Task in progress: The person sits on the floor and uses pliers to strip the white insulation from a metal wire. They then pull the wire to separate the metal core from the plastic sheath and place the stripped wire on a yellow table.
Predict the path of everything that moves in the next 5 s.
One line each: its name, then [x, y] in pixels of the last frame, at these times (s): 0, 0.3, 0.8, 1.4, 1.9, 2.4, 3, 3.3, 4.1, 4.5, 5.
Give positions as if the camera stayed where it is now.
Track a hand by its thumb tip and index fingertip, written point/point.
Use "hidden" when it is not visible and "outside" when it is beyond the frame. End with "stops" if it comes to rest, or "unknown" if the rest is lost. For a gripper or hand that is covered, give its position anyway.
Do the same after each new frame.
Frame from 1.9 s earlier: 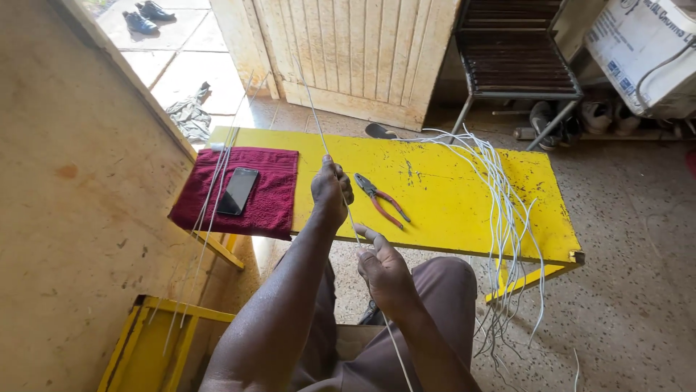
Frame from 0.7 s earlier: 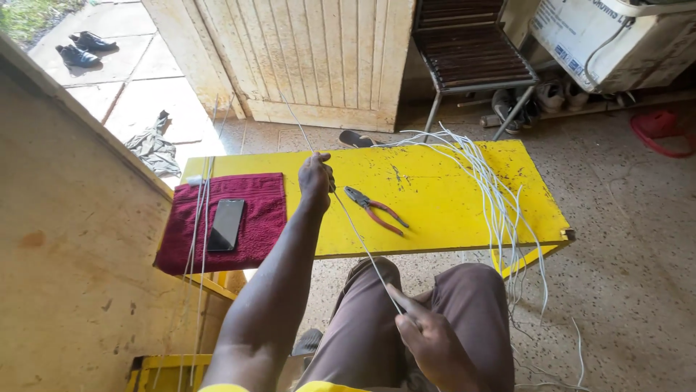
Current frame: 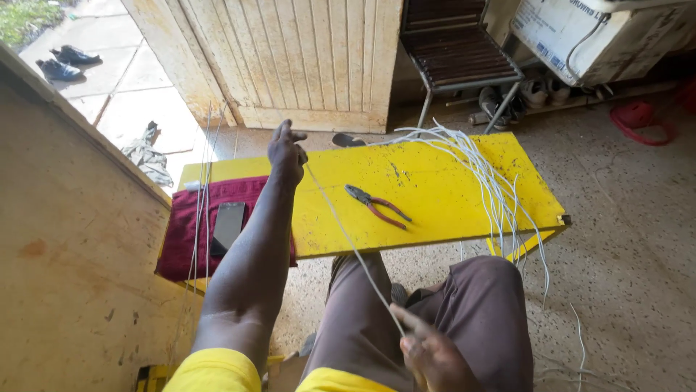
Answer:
straight metal wire: [353, 248] [389, 255] [358, 258] [339, 225] [317, 204] [290, 198] [311, 191] [342, 205] [376, 251] [374, 259] [377, 261]
left hand: [288, 127]/[292, 124] [350, 198]/[363, 203] [333, 195]/[345, 203] [324, 183]/[338, 182] [321, 215]/[329, 212] [289, 189]/[302, 190] [310, 182]/[317, 185] [342, 195]/[355, 200] [337, 201]/[344, 205] [308, 187]/[313, 176] [321, 196]/[319, 177]
right hand: [405, 338]/[390, 308] [399, 282]/[394, 260] [399, 273]/[376, 280] [362, 302]/[360, 313] [336, 300]/[347, 304] [373, 330]/[368, 307] [417, 314]/[414, 296] [396, 267]/[385, 246] [378, 253]/[365, 237] [381, 264]/[363, 245] [382, 269]/[366, 251]

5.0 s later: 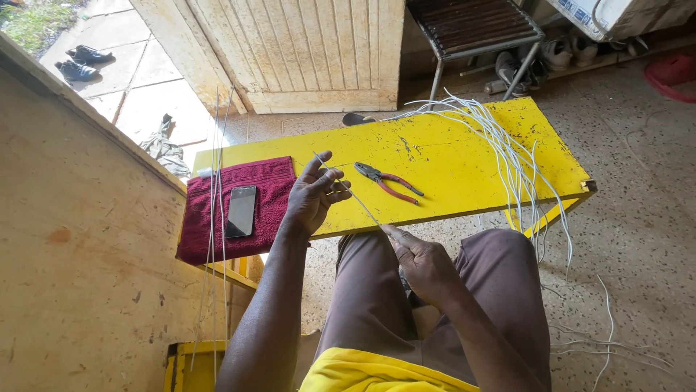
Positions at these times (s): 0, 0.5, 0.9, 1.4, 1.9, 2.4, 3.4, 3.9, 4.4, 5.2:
straight metal wire: [391, 236] [392, 243] [394, 246] [393, 249] [396, 245] [395, 247] [386, 244] [379, 256] [383, 256] [373, 261]
left hand: [332, 173]/[329, 155] [335, 173]/[330, 160] [310, 160]/[333, 173] [310, 161]/[331, 171] [331, 174]/[353, 187] [333, 174]/[351, 188] [327, 171]/[356, 188] [310, 173]/[330, 196] [313, 169]/[332, 189] [327, 166]/[339, 189]
right hand: [397, 243]/[379, 226] [396, 245]/[378, 226] [398, 248]/[380, 231] [397, 253]/[379, 235] [400, 245]/[383, 228] [399, 248]/[383, 232] [386, 242]/[386, 240] [388, 268]/[377, 247] [392, 268]/[379, 246] [382, 279]/[366, 246]

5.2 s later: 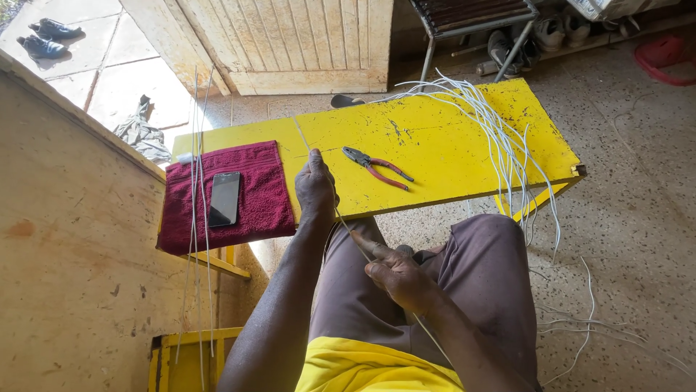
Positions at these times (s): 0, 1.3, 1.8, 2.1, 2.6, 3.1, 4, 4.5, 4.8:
straight metal wire: [361, 249] [363, 230] [359, 238] [351, 242] [359, 209] [280, 232] [197, 238] hidden hidden
bunch of straightened wires: [198, 203] [198, 203] [198, 203] [198, 203] [198, 203] [198, 203] [198, 203] [200, 198] [200, 184]
left hand: [312, 151]/[325, 175] [312, 168]/[335, 195] [298, 155]/[315, 171] [284, 137]/[299, 157] [351, 208]/[367, 202] [243, 188]/[252, 186] [202, 252]/[201, 252] [198, 265]/[194, 252] [213, 239]/[187, 227]
right hand: [370, 267]/[354, 234] [378, 259]/[371, 234] [383, 271]/[370, 242] [377, 278]/[353, 258] [378, 248]/[379, 235] [339, 295]/[322, 283] [353, 254]/[352, 251] [407, 219]/[406, 220] [501, 188]/[497, 186]

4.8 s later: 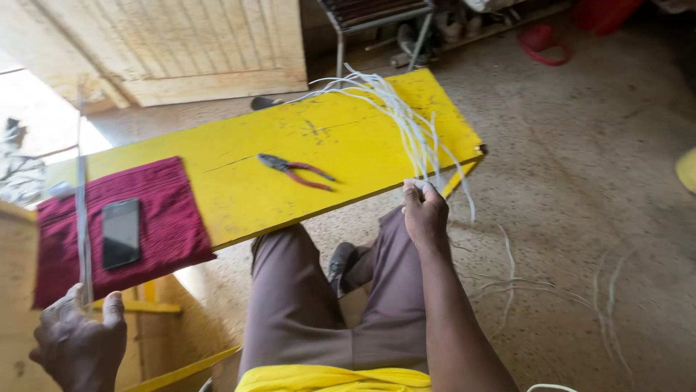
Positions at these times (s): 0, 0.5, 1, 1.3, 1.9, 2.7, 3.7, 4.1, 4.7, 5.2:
long bent white wire: hidden [439, 152] [440, 149] [435, 149] [299, 251] [329, 328] [366, 326] [374, 327] stops
bunch of straightened wires: [84, 234] [87, 253] stops
left hand: [111, 295]/[75, 286] [306, 247]/[308, 232] [300, 256]/[304, 246] [307, 255]/[314, 245] [248, 208]/[266, 202] [228, 218]/[242, 209] [219, 206]/[207, 182] [222, 220]/[219, 201] [191, 204]/[215, 226] [191, 206]/[209, 229]
right hand: [409, 185]/[407, 183] [441, 171]/[443, 162] [451, 168]/[446, 169] [448, 167]/[445, 166] [318, 270]/[319, 260] [296, 324]/[286, 304] [309, 311]/[297, 285] [306, 321]/[294, 297] stops

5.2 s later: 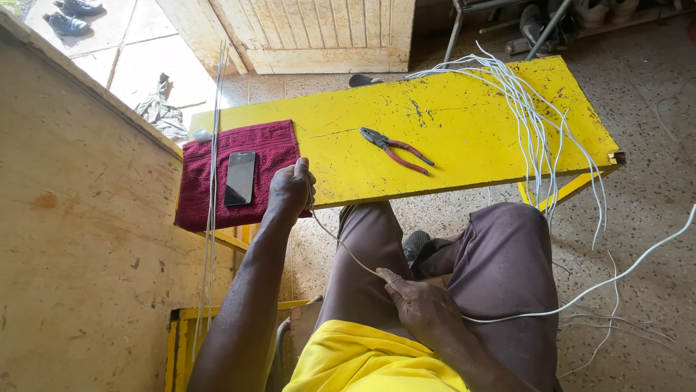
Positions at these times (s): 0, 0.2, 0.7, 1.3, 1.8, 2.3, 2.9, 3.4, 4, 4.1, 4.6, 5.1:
long bent white wire: [457, 315] [454, 315] [442, 309] [440, 301] [466, 272] [486, 263] [472, 271] [462, 290] [455, 288] [453, 291] [464, 273] [474, 242]
left hand: [302, 158]/[313, 182] [302, 156]/[313, 180] [297, 148]/[306, 173] [298, 150]/[321, 164] [304, 169]/[328, 184] [327, 171]/[345, 200] [298, 143]/[324, 176] [287, 139]/[317, 173] [296, 132]/[319, 165] [297, 126]/[319, 162] [338, 150]/[369, 173] [280, 158]/[309, 166]
right hand: [388, 290]/[377, 268] [386, 289]/[376, 267] [388, 286]/[376, 259] [393, 274]/[384, 247] [440, 267]/[428, 244] [474, 263]/[459, 245] [435, 258]/[424, 232] [423, 271]/[411, 244] [415, 269]/[407, 240] [413, 270]/[406, 239] [436, 257]/[431, 229] [491, 253]/[489, 256]

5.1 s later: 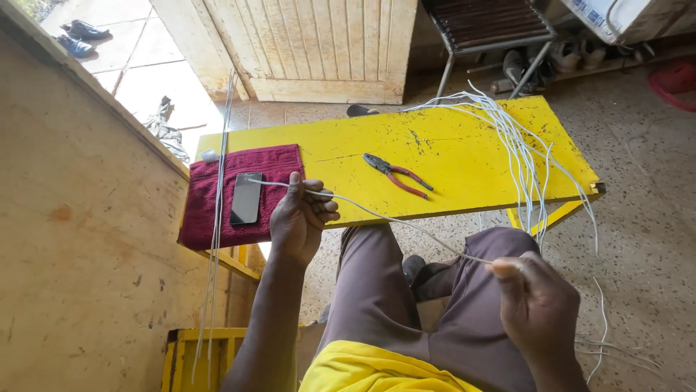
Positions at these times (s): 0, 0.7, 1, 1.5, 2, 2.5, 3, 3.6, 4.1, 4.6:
long bent white wire: [478, 259] [480, 288] [481, 289] [475, 294] [500, 262] [487, 285] [495, 293] [540, 276] [553, 288] [513, 267]
left hand: [293, 177]/[320, 185] [318, 197]/[347, 213] [329, 201]/[352, 222] [304, 189]/[319, 190] [312, 202]/[323, 198] [304, 193]/[321, 218] [300, 190]/[319, 211] [390, 263]/[383, 244] [401, 299]/[400, 293] [397, 291]/[375, 294]
right hand: [496, 269]/[493, 273] [483, 290]/[526, 314] [484, 292]/[521, 314] [459, 286]/[476, 278] [603, 240]/[549, 220] [602, 252]/[555, 292] [611, 260]/[569, 298] [645, 216]/[631, 219] [626, 216]/[613, 226] [572, 217]/[559, 238]

